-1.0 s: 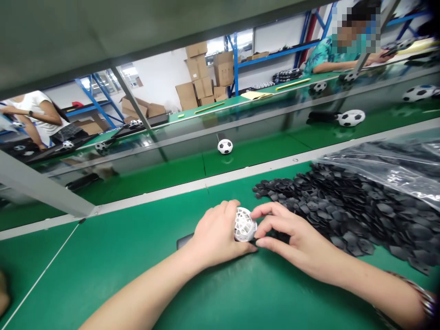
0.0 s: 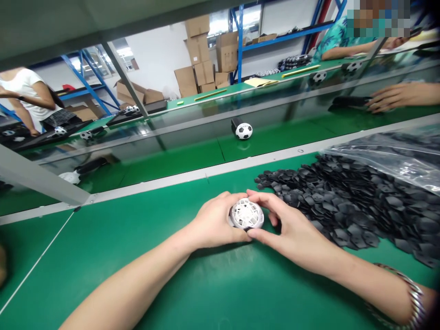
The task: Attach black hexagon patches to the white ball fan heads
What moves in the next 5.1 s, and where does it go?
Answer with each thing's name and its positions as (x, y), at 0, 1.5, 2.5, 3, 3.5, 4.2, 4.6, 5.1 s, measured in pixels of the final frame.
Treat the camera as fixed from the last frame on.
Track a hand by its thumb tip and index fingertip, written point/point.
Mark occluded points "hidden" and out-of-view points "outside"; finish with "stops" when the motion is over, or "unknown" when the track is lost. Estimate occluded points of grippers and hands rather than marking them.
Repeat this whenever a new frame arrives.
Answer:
black hexagon patch: (247, 230) (234, 216) (238, 224) (239, 226) (239, 226) hidden hidden hidden
black hexagon patch: hidden hidden hidden hidden (257, 228) (239, 221) (239, 233) hidden
left hand: (253, 238)/(256, 202) (225, 211)/(248, 193) (265, 246)/(257, 198) (271, 243)/(257, 197) (264, 240)/(260, 197) (251, 237)/(252, 196) (254, 249)/(269, 207) (245, 248)/(261, 213)
right hand: (254, 227)/(248, 203) (286, 221)/(282, 233) (281, 215)/(269, 219) (270, 233)/(255, 237) (263, 225)/(266, 230) (282, 217)/(275, 216) (279, 222)/(268, 223) (269, 227)/(270, 234)

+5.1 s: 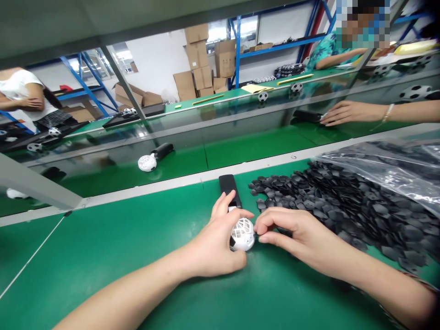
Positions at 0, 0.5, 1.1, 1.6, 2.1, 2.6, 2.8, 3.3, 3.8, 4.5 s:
soccer ball fan with black handle: (240, 229) (238, 228) (240, 230) (230, 223) (231, 220) (228, 224) (228, 225) (230, 225) (216, 192) (207, 144)
soccer ball fan with black handle: (151, 159) (151, 159) (151, 159) (151, 159) (151, 159) (151, 159) (151, 159) (151, 159) (151, 159) (234, 140)
black hexagon patch: (256, 233) (248, 242) (244, 244) (231, 231) (224, 235) (223, 237) (224, 237) (225, 239) hidden hidden
black hexagon patch: hidden hidden hidden hidden hidden (241, 237) (240, 238) (240, 237) (215, 210) hidden
left hand: (237, 256)/(254, 221) (258, 254)/(259, 226) (247, 253)/(259, 228) (243, 245)/(240, 213) (238, 247)/(242, 214) (231, 249)/(244, 217) (245, 249)/(245, 218) (239, 243)/(245, 219) (213, 212)/(217, 193) (232, 155)/(230, 135)
right hand: (260, 235)/(261, 242) (256, 238)/(249, 245) (250, 244)/(254, 238) (259, 203)/(255, 203) (267, 208)/(264, 210) (250, 233)/(242, 239) (246, 232)/(243, 238) (244, 230)/(247, 236) (262, 203)/(261, 206) (269, 197)/(266, 193)

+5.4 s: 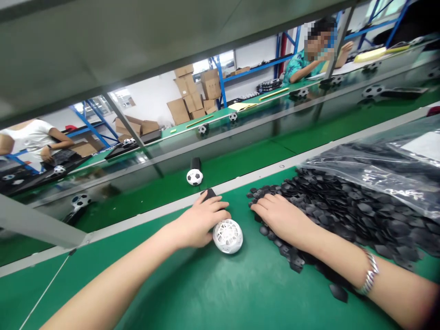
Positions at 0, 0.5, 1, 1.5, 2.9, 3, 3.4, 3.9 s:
black hexagon patch: hidden (251, 219) (245, 239) (242, 242) (231, 247) (229, 246) (227, 239) (227, 240)
black hexagon patch: hidden hidden hidden hidden hidden hidden (253, 237) (242, 247)
left hand: (211, 228)/(230, 221) (231, 244)/(233, 206) (245, 253)/(237, 211) (245, 245)/(234, 211) (220, 236)/(245, 219) (220, 231)/(244, 218) (225, 245)/(244, 216) (251, 257)/(244, 215)
right hand: (261, 214)/(254, 212) (254, 219)/(250, 220) (251, 237)/(247, 242) (249, 239)/(244, 244) (267, 234)/(264, 234) (266, 235)/(268, 238) (256, 236)/(255, 243) (249, 243)/(244, 250)

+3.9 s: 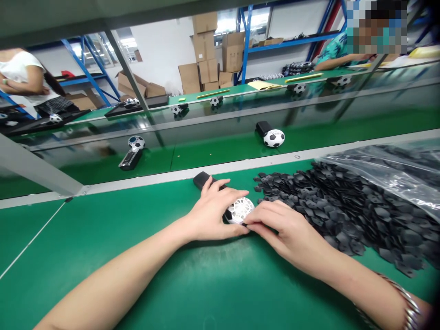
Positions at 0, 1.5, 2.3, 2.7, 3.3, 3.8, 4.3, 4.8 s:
black hexagon patch: (245, 225) (241, 222) (232, 223) hidden hidden hidden hidden hidden
black hexagon patch: hidden hidden hidden hidden (254, 213) (245, 228) (244, 224) (243, 220)
left hand: (251, 235)/(251, 195) (245, 230)/(251, 195) (246, 234)/(247, 202) (245, 234)/(252, 207) (236, 238)/(249, 203) (254, 236)/(246, 202) (243, 230)/(246, 203) (242, 227)/(246, 201)
right hand: (253, 223)/(246, 227) (247, 221)/(242, 194) (262, 201)/(262, 199) (270, 205)/(266, 210) (257, 211)/(248, 210) (251, 226)/(250, 233) (250, 221)/(253, 219) (260, 172)/(261, 173)

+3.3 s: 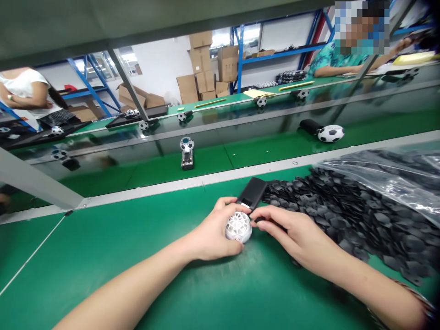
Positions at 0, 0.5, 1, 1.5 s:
black hexagon patch: (256, 223) (248, 239) (247, 235) (245, 231)
left hand: (239, 250)/(251, 213) (257, 247)/(247, 212) (246, 241)/(248, 213) (244, 238)/(247, 211)
right hand: (259, 221)/(250, 220) (253, 236)/(253, 244) (252, 232)/(255, 229) (260, 180)/(261, 181)

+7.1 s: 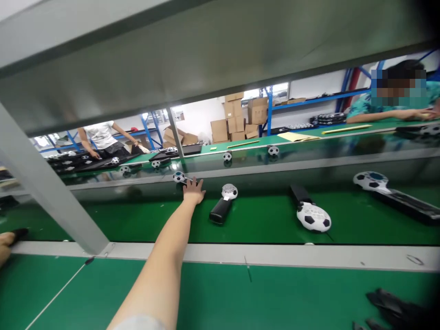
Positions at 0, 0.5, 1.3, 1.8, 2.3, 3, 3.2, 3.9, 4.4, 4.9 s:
soccer ball fan with black handle: (183, 180) (192, 179) (270, 290) outside hidden hidden hidden hidden hidden hidden
left hand: (206, 190)/(202, 183) (194, 189)/(190, 185) (214, 291)/(224, 263) outside/(265, 285) outside outside/(333, 323) outside/(336, 326) outside/(334, 329) outside outside

